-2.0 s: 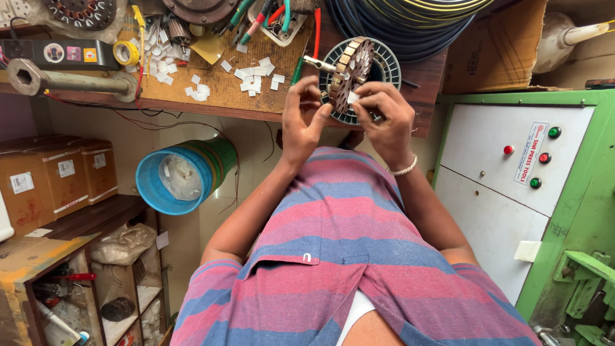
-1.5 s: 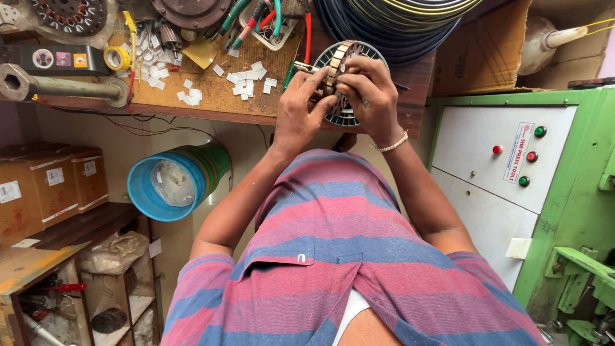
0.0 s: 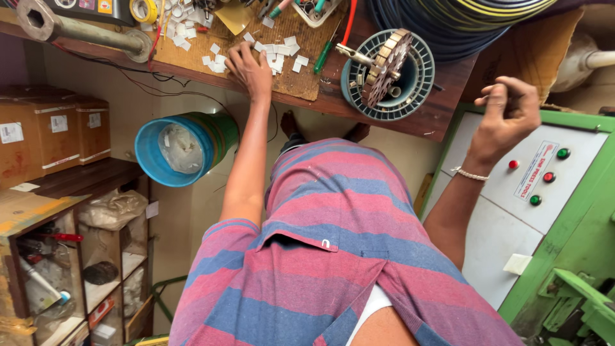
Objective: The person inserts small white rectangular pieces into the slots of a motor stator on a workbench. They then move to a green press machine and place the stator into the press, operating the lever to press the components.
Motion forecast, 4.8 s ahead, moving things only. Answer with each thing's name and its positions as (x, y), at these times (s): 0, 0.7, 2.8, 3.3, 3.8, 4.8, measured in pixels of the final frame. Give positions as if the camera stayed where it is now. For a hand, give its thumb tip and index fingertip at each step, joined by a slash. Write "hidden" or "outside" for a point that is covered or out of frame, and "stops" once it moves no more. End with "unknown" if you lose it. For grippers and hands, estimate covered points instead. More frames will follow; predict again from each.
small white insulation piece: hidden (345, 124) hidden hidden (429, 86) hidden
left hand: (264, 54)/(251, 48) (341, 119)/(339, 111) outside unknown
right hand: (497, 83)/(498, 80) (363, 129)/(363, 116) unknown

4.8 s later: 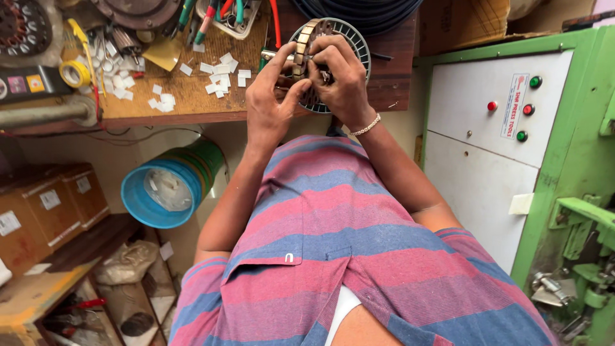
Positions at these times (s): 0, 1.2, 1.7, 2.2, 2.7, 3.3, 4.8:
small white insulation piece: hidden hidden hidden hidden (219, 88) (314, 127) hidden
left hand: (310, 84)/(292, 42) (309, 82)/(294, 59) (203, 72)/(195, 68) (212, 65)/(194, 55) (230, 91)/(221, 76) (303, 148)/(295, 116) (306, 93)/(292, 59)
right hand: (309, 61)/(317, 61) (309, 63)/(311, 57) (365, 72)/(366, 69) (403, 65)/(403, 65) (369, 95)/(363, 100) (317, 127)/(318, 116) (309, 68)/(315, 69)

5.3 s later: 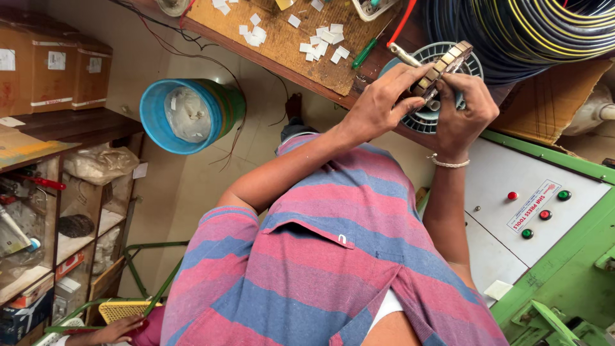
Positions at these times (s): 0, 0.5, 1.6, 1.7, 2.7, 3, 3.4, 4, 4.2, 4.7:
small white insulation piece: hidden hidden (363, 95) (382, 122) (420, 128) (433, 94) hidden hidden hidden hidden
left hand: (422, 102)/(431, 59) outside (356, 88)/(362, 33) (386, 118)/(404, 75) (410, 132)/(405, 127) (416, 115)/(417, 72) (419, 101)/(432, 58) (418, 102)/(429, 58) (418, 102)/(425, 59) (423, 104)/(430, 59)
right hand: (438, 79)/(446, 76) (471, 110)/(473, 108) (393, 120)/(394, 105) (386, 121)/(389, 109) (427, 131)/(427, 131) (432, 98)/(437, 103) (443, 78)/(449, 83) (440, 77)/(446, 80) (436, 80)/(440, 77) (438, 76)/(445, 79)

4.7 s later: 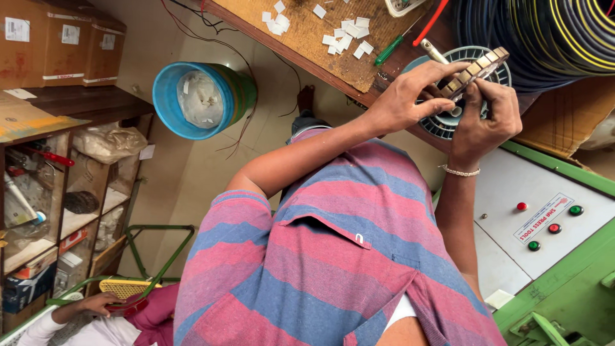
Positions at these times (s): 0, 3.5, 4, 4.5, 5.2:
small white insulation piece: hidden hidden (418, 107) (440, 108) (469, 109)
left hand: (450, 108)/(463, 61) outside (410, 112)/(418, 91) (412, 144)/(408, 127) (441, 106)/(442, 81)
right hand: (470, 79)/(477, 83) (543, 141)/(539, 143) (420, 107)/(424, 106) (416, 127)/(423, 127) (467, 112)/(472, 115)

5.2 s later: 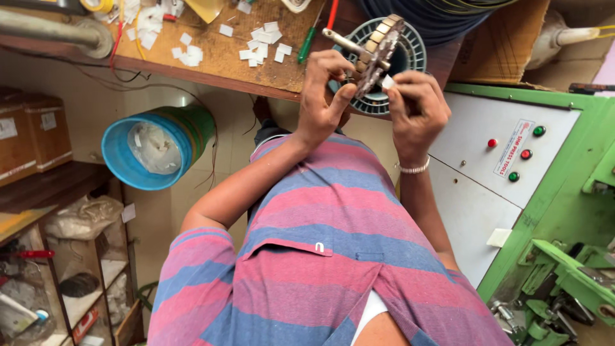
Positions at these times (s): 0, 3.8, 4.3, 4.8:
right hand: (386, 87)/(391, 88) (489, 83)/(481, 80) (494, 71)/(485, 66) (453, 92)/(448, 94)

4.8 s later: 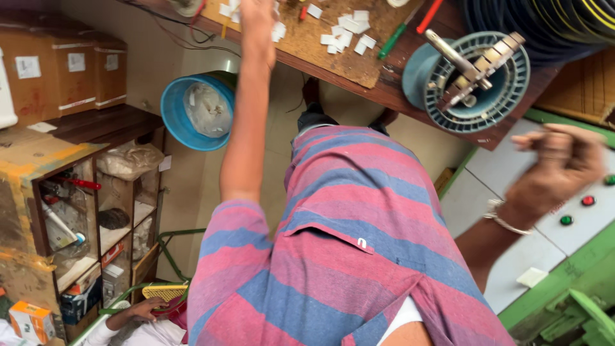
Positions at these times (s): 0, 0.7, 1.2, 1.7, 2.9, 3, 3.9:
slotted metal motor stator with shaft: (480, 73) (480, 73) (480, 73) (479, 72) (473, 69) (474, 69) (498, 61)
small white insulation piece: hidden (439, 134) (444, 147) (476, 96) hidden hidden hidden
left hand: outside (429, 155)/(441, 125) (450, 150)/(429, 148) (451, 113)/(455, 73) (454, 100)/(463, 60) (454, 100)/(463, 62) (492, 83)/(487, 56)
right hand: (559, 130)/(551, 131) (449, 131)/(449, 124) (442, 160)/(454, 148) (473, 100)/(485, 102) (482, 79)/(492, 75) (483, 78)/(494, 75) (489, 93)/(489, 94)

